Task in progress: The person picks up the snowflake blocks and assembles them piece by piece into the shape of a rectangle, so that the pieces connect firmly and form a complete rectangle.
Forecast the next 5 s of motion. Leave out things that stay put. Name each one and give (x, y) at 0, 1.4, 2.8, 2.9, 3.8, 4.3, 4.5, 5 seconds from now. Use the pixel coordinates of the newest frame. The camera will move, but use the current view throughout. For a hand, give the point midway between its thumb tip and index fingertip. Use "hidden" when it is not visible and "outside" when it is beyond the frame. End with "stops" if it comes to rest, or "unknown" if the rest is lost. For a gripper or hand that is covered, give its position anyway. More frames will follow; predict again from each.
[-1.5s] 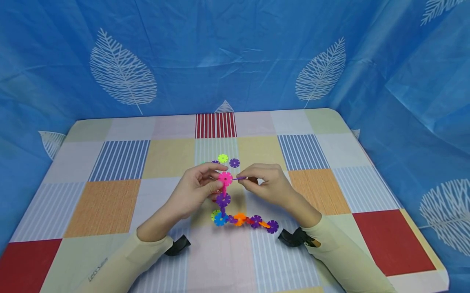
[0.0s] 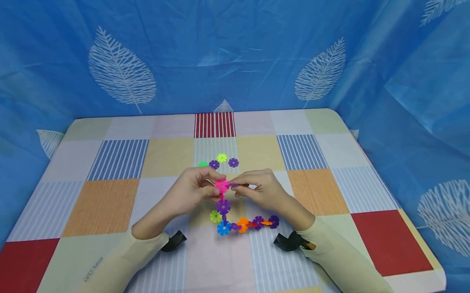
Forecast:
multicolored snowflake block assembly: (223, 211) (213, 214) (212, 204) stops
purple snowflake block: (234, 186) (224, 190) (222, 176) (223, 176) (222, 179) stops
red snowflake block: hidden (225, 198) (236, 172) (237, 172) (232, 179) stops
left hand: (225, 188) (215, 193) (224, 180) stops
right hand: (233, 189) (227, 199) (239, 171) (241, 171) (237, 179) (236, 181) (236, 182) (232, 181)

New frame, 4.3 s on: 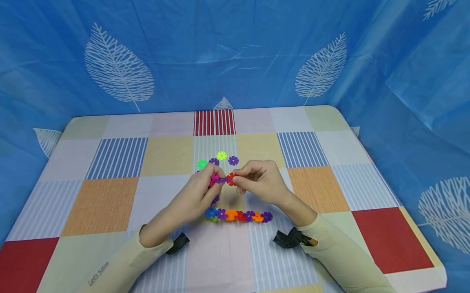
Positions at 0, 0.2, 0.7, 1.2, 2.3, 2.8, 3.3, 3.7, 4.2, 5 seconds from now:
multicolored snowflake block assembly: (215, 207) (215, 207) (213, 207) (206, 204) (194, 211) (195, 210) (199, 202) (204, 203) stops
purple snowflake block: (222, 180) (222, 181) (220, 181) (216, 177) (209, 189) (209, 187) (209, 176) (210, 175) (212, 177) (216, 176)
red snowflake block: (232, 179) (232, 180) (230, 179) (226, 175) (218, 190) (220, 188) (218, 174) (220, 174) (223, 176) (226, 175)
yellow-green snowflake block: (215, 218) (215, 218) (215, 218) (215, 218) (216, 215) (225, 205) (235, 186) (237, 172) (234, 173) (239, 175)
left hand: (225, 183) (225, 184) (223, 182) (219, 180) (210, 192) (214, 189) (215, 174) (216, 174) (219, 175) (223, 178)
right hand: (236, 181) (236, 181) (232, 181) (235, 171) (218, 216) (227, 206) (237, 184) (239, 171) (239, 174) (240, 176)

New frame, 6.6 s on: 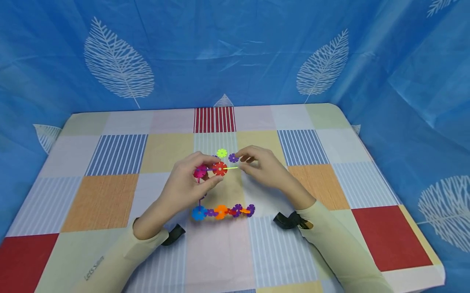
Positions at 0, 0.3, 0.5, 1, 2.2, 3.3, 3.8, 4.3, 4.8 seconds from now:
multicolored snowflake block assembly: (200, 204) (202, 203) (204, 204) (199, 213) (194, 204) (195, 205) (193, 205) stops
purple snowflake block: (209, 169) (212, 173) (212, 177) (208, 187) (200, 179) stops
red snowflake block: (220, 168) (222, 172) (221, 175) (216, 183) (210, 177) stops
yellow-green snowflake block: (232, 168) (234, 171) (233, 174) (226, 182) (222, 177) (223, 181) (222, 181) stops
purple snowflake block: (233, 158) (233, 158) (241, 169) (245, 172) (237, 170) (233, 180) (230, 179) stops
left hand: (223, 173) (224, 176) (224, 179) (224, 188) (221, 181) (224, 184) (223, 184) stops
right hand: (238, 162) (237, 168) (239, 172) (243, 173) (239, 170) (236, 182) (234, 181) (237, 163) (230, 163)

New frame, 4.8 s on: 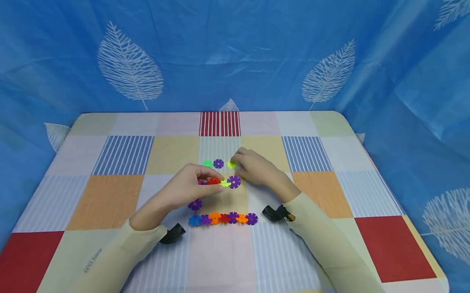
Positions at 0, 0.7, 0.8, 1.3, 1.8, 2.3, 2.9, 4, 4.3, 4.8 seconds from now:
yellow-green snowflake block: (231, 164) (249, 182) (249, 183) (251, 182) (251, 183) (250, 179) (248, 175) (242, 183) stops
right hand: (235, 166) (250, 184) (251, 185) (252, 184) (251, 184) (251, 181) (248, 178) (244, 184) stops

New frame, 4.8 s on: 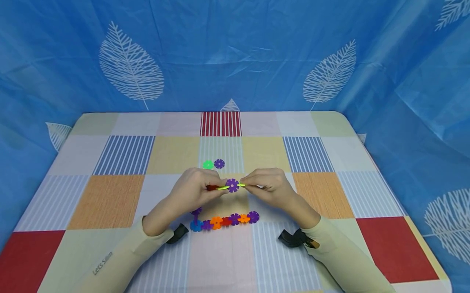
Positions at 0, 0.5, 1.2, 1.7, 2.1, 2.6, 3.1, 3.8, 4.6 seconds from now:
yellow-green snowflake block: (242, 185) (241, 187) (241, 186) (242, 182) (242, 183) (251, 180) (243, 186) (241, 189) (243, 192)
right hand: (243, 186) (242, 187) (244, 186) (246, 184) (247, 186) (254, 182) (248, 188) (246, 191) (247, 193)

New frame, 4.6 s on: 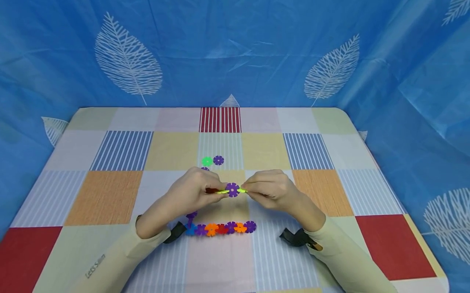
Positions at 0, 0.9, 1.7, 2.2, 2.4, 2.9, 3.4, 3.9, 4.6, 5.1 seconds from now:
multicolored snowflake block assembly: (191, 217) (190, 213) (195, 219) (201, 221) (202, 221) (197, 213) (198, 214) (195, 215) (194, 216) (194, 221)
red snowflake block: (211, 190) (205, 182) (212, 187) (215, 188) (215, 188) (208, 184) (210, 186) (209, 186) (209, 186) (213, 189)
yellow-green snowflake block: (222, 192) (218, 184) (224, 187) (227, 187) (228, 186) (220, 181) (222, 184) (221, 185) (222, 185) (224, 188)
purple snowflake block: (233, 190) (228, 181) (234, 183) (237, 183) (237, 183) (230, 176) (233, 178) (231, 180) stops
yellow-green snowflake block: (242, 190) (241, 178) (246, 181) (248, 180) (247, 180) (250, 171) (243, 172) (242, 176) (244, 177) (245, 181)
left hand: (229, 196) (225, 189) (231, 194) (236, 190) (236, 190) (226, 185) (227, 186) (228, 189) (228, 190) (231, 193)
right hand: (246, 191) (245, 179) (256, 177) (258, 177) (257, 178) (255, 168) (247, 173) (245, 174) (247, 176) (252, 176)

